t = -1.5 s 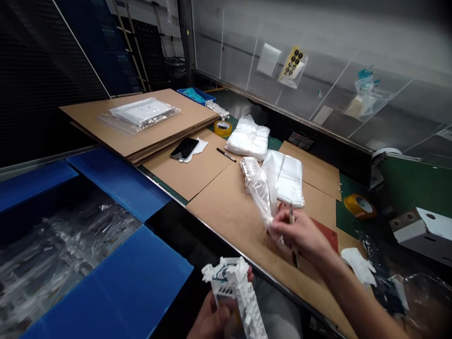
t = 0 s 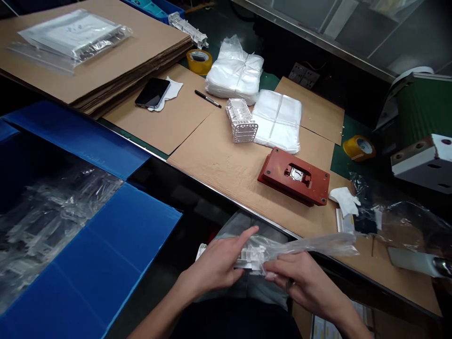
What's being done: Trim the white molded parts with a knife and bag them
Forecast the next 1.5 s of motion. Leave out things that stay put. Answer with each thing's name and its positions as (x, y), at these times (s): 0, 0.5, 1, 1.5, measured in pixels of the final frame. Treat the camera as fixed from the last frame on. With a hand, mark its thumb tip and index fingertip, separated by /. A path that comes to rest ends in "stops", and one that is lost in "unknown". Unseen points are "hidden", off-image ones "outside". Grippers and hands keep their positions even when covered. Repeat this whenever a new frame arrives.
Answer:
white molded plastic part: (239, 256) (229, 267) (234, 261) (222, 266)
slim trimming knife: (288, 280) (275, 281) (272, 271) (267, 276)
clear plastic bag: (282, 246) (246, 241) (227, 254) (217, 259)
left hand: (242, 270)/(256, 235) (236, 242)/(220, 244) (210, 236)/(210, 249) (199, 231)/(204, 244)
right hand: (269, 275)/(262, 278) (257, 283)/(250, 285) (250, 281)/(250, 280) (246, 300)/(256, 293)

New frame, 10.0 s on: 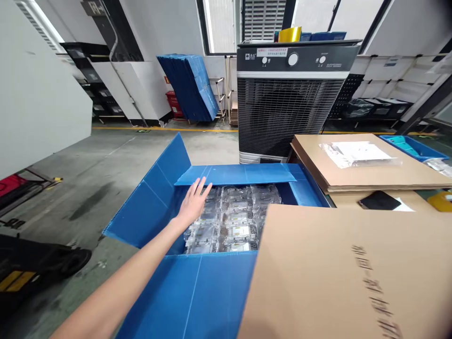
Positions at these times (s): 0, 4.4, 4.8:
left hand: (209, 201)/(211, 186) (285, 216)/(282, 207) unknown

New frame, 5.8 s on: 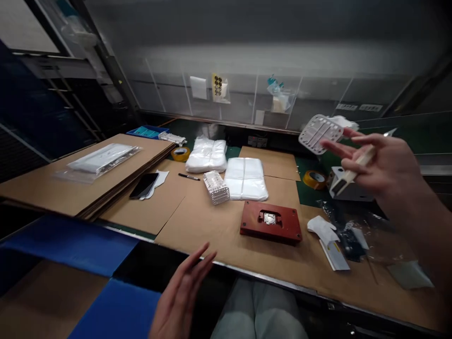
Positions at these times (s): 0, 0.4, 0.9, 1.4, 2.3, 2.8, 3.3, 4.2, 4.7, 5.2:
white molded plastic part: (326, 133) (214, 297) outside outside (224, 321) (221, 318) (220, 319) outside outside outside
slim trimming knife: (360, 164) (284, 304) (287, 317) (285, 308) (288, 313) (287, 304) stops
right hand: (351, 146)/(346, 133) (261, 322)/(250, 323) (263, 317)/(260, 308) (264, 317)/(260, 298) (275, 314)/(272, 291) outside/(258, 309) outside/(255, 314) (272, 310)/(267, 295) (270, 311)/(265, 298) (271, 306)/(269, 297)

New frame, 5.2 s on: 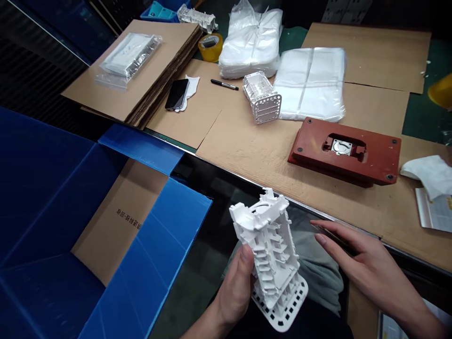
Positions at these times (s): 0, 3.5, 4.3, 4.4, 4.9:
white molded plastic part: (269, 256) (235, 240) (214, 225) (214, 226) (240, 225)
slim trimming knife: (340, 242) (351, 232) (315, 245) (312, 247) (300, 256)
left hand: (244, 245)/(270, 228) (217, 279)/(225, 209) (169, 237)/(204, 191) (168, 237)/(201, 192) (223, 214)/(248, 202)
right hand: (318, 237)/(311, 225) (318, 239)/(293, 225) (303, 242)/(297, 230) (299, 245)/(294, 232) (276, 266)/(275, 235)

